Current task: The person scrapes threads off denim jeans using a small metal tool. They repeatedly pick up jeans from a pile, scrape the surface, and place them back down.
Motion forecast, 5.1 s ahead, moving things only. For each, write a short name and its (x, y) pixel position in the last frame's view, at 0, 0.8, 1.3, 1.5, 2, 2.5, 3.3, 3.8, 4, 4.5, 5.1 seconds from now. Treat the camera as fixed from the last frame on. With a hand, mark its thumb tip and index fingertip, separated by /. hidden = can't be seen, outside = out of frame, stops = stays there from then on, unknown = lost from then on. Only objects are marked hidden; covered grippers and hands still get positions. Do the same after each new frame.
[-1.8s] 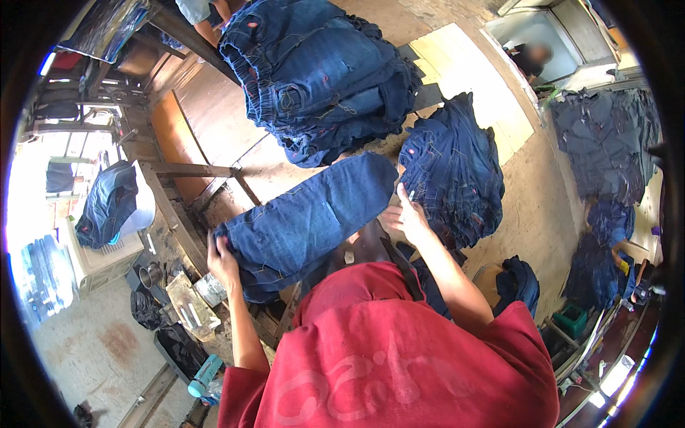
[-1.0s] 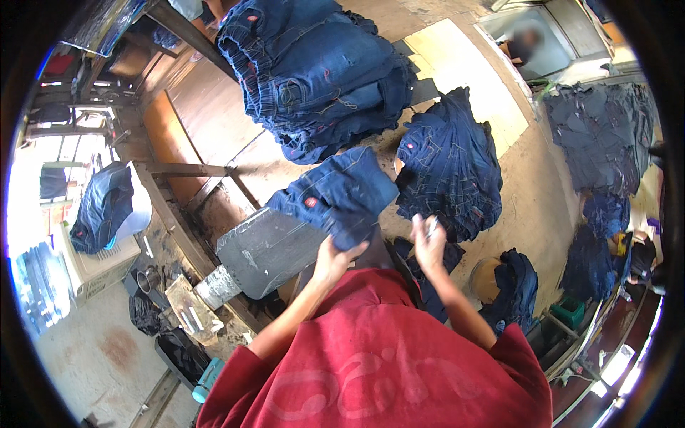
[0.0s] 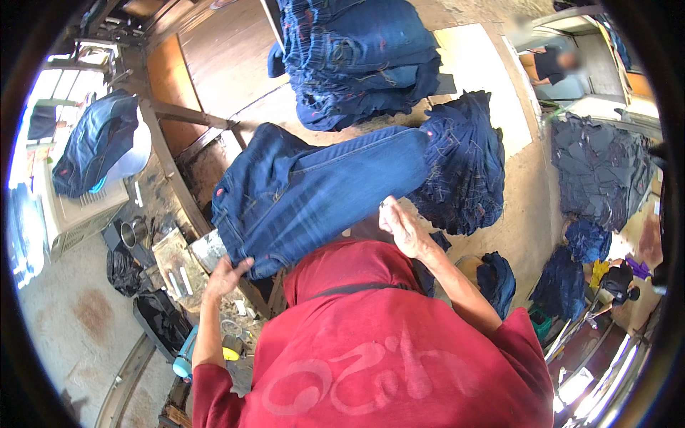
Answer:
blue denim jeans: (310, 198) (321, 179) (325, 184) (326, 183) (328, 185) (326, 181) (328, 186) (326, 185) (327, 187) (316, 183) (316, 180)
small metal scraping tool: (386, 203) (324, 194) (327, 203) (325, 197) (328, 197) (328, 194) (331, 200) (331, 197) (332, 196) (366, 187) (347, 196)
left hand: (253, 258)/(248, 242) (343, 132)/(322, 131) (334, 121)/(327, 116) (334, 120)/(327, 116) (333, 122)/(327, 117) (333, 121)/(325, 115) (334, 122)/(328, 118) (333, 121)/(327, 117) (334, 123)/(329, 119) (313, 149)/(302, 142) (299, 216)/(293, 212)
right hand: (383, 209)/(384, 219) (326, 202)/(322, 191) (327, 214)/(324, 202) (327, 204)/(324, 197) (330, 204)/(326, 199) (331, 205)/(328, 200) (332, 203)/(334, 206) (332, 203)/(332, 202) (331, 202)/(333, 203) (353, 191)/(360, 183) (345, 191)/(347, 188)

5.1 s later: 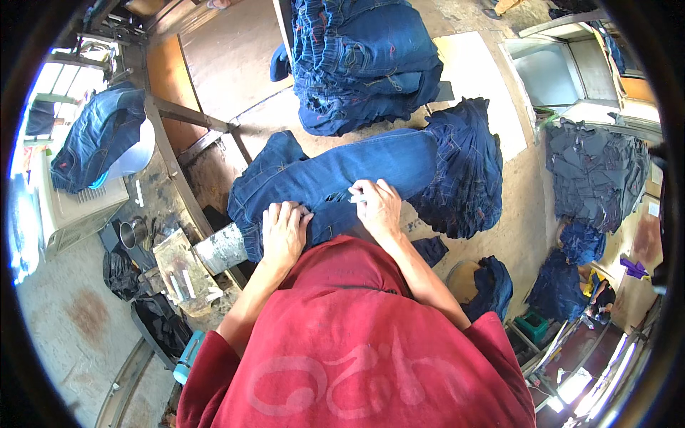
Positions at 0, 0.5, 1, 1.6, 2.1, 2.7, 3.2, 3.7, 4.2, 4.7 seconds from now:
blue denim jeans: (326, 182) (329, 181) (327, 181) (330, 185) (330, 183) (333, 178) (333, 177) (326, 186) (378, 159) (524, 52)
small metal scraping tool: (356, 198) (364, 191) (364, 210) (370, 209) (369, 210) (355, 211) (365, 196) (441, 178) (503, 165) (629, 166)
left hand: (308, 218)/(302, 213) (307, 213)/(301, 210) (339, 213)/(338, 200) (340, 218)/(340, 222) (340, 219)/(340, 223) (322, 236)/(326, 193) (320, 237)/(324, 194) (232, 177)/(225, 198) (323, 182)/(323, 172) outside
right hand: (354, 193)/(357, 190) (343, 192)/(341, 196) (349, 206)/(355, 210) (355, 206)/(368, 216) (354, 208)/(367, 217) (356, 211)/(365, 208) (357, 205)/(368, 209) (428, 165)/(426, 176) (494, 150)/(493, 161) (625, 146)/(620, 146)

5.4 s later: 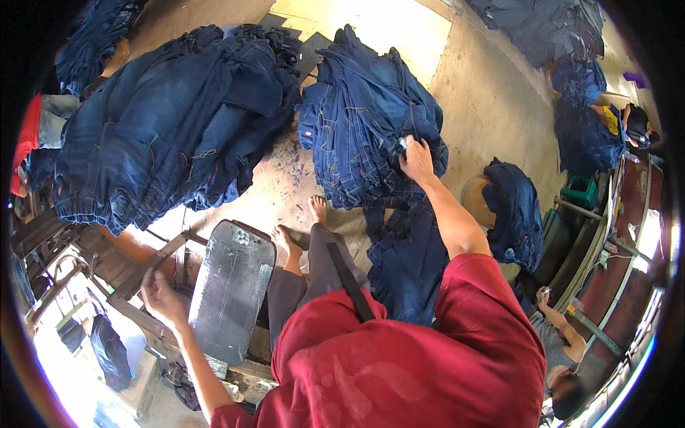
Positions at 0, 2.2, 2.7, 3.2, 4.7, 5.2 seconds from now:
dark blue denim jeans: (377, 123) (222, 296) (232, 285) (228, 303) (223, 291) (223, 289)
small metal scraping tool: (404, 143) (359, 134) (246, 217) (198, 301) (230, 260) (255, 279)
left hand: (157, 272)/(151, 266) (276, 269)/(251, 247) (318, 236)/(282, 210) (308, 246)/(287, 224) (229, 199)/(221, 190) (227, 198)/(219, 185)
right hand: (401, 154)/(405, 139) (323, 126)/(332, 131) (208, 202)/(245, 235) (195, 295)/(175, 301) (234, 263)/(226, 257) (251, 275)/(243, 269)

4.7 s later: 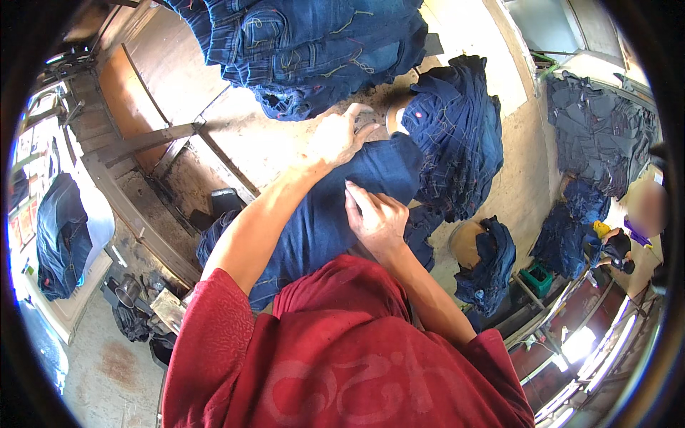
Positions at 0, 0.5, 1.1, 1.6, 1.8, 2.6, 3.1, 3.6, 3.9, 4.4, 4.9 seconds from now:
dark blue denim jeans: (319, 219) (322, 219) (322, 218) (322, 219) (321, 218) (323, 219) (322, 213) (316, 208) (305, 222) (312, 212) (311, 213)
small metal scraping tool: (350, 188) (372, 224) (363, 209) (361, 199) (355, 182) (358, 181) (447, 189) (434, 143) (397, 187) (292, 220) (299, 228)
left hand: (376, 127)/(362, 112) (369, 124)/(364, 106) (368, 123)/(364, 106) (369, 122)/(365, 105) (369, 123)/(365, 108) (368, 121)/(365, 106) (311, 142)/(300, 138) (305, 252)/(292, 225) (294, 206)/(277, 191) (292, 203)/(277, 200) (293, 203)/(282, 193)
right hand: (351, 195)/(349, 184) (363, 217)/(362, 207) (361, 211)/(360, 201) (363, 203)/(364, 205) (355, 189)/(355, 186) (357, 189)/(361, 194) (435, 178)/(433, 187) (417, 136)/(422, 150) (389, 200)/(396, 192) (297, 231)/(295, 226) (302, 234)/(301, 232)

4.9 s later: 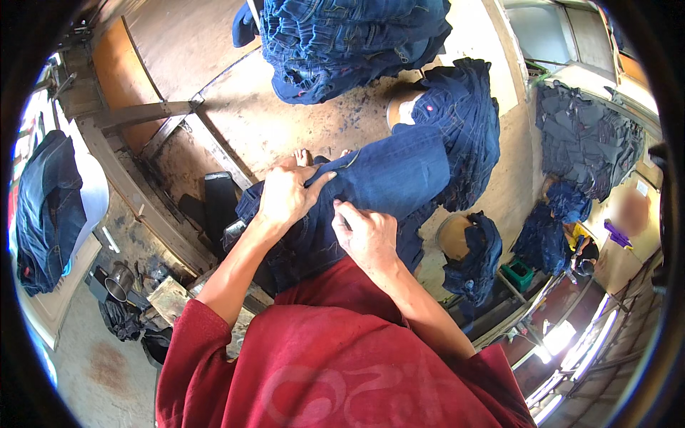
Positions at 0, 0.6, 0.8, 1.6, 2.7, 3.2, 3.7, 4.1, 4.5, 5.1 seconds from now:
small metal scraping tool: (337, 204) (339, 192) (342, 200) (343, 196) (346, 209) (347, 199) (349, 205) (351, 205) (339, 187) (423, 195)
left hand: (330, 179)/(317, 168) (331, 175)/(316, 170) (329, 176)/(312, 174) (329, 173)/(312, 172) (328, 166)/(309, 171) (329, 165)/(308, 171) (328, 165)/(307, 173) (328, 165)/(308, 172) (327, 166)/(308, 171) (310, 254)/(274, 247)
right hand: (340, 210)/(340, 208) (340, 202)/(340, 196) (342, 207)/(342, 202) (341, 201)/(343, 199) (347, 214)/(346, 207) (349, 211)/(350, 210) (349, 209)/(351, 211) (350, 209)/(351, 205) (341, 195)/(341, 192) (422, 198)/(415, 194)

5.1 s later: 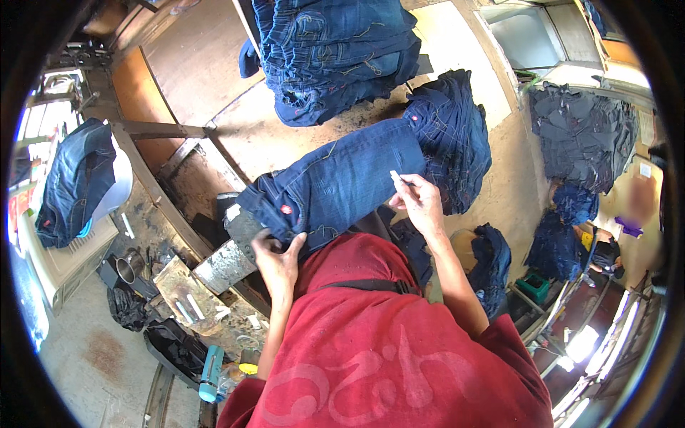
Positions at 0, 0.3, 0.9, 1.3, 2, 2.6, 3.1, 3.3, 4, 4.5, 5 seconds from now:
dark blue denim jeans: (332, 182) (335, 189) (341, 181) (339, 184) (341, 188) (332, 184) (331, 186) (341, 181) (341, 176) (350, 177) (348, 177)
small metal scraping tool: (399, 179) (400, 192) (373, 215) (356, 220) (363, 220) (357, 204) (387, 148) (415, 146) (411, 162) (414, 165) (409, 168)
left hand: (301, 237)/(270, 233) (280, 222)/(298, 221) (329, 226)/(329, 206) (328, 233)/(330, 213) (333, 237)/(334, 210) (330, 236)/(328, 209) (315, 228)/(311, 207) (262, 203)/(241, 205) (376, 179)/(368, 178) (400, 178)/(393, 174) (379, 190)/(386, 192)
right hand: (398, 180)/(393, 179) (399, 197)/(397, 191) (370, 213)/(378, 213) (357, 216)/(366, 218) (365, 211)/(375, 213) (354, 203)/(360, 204) (377, 152)/(385, 150) (403, 148)/(412, 141) (401, 158)/(400, 158) (403, 165)/(403, 166) (398, 168)/(398, 170)

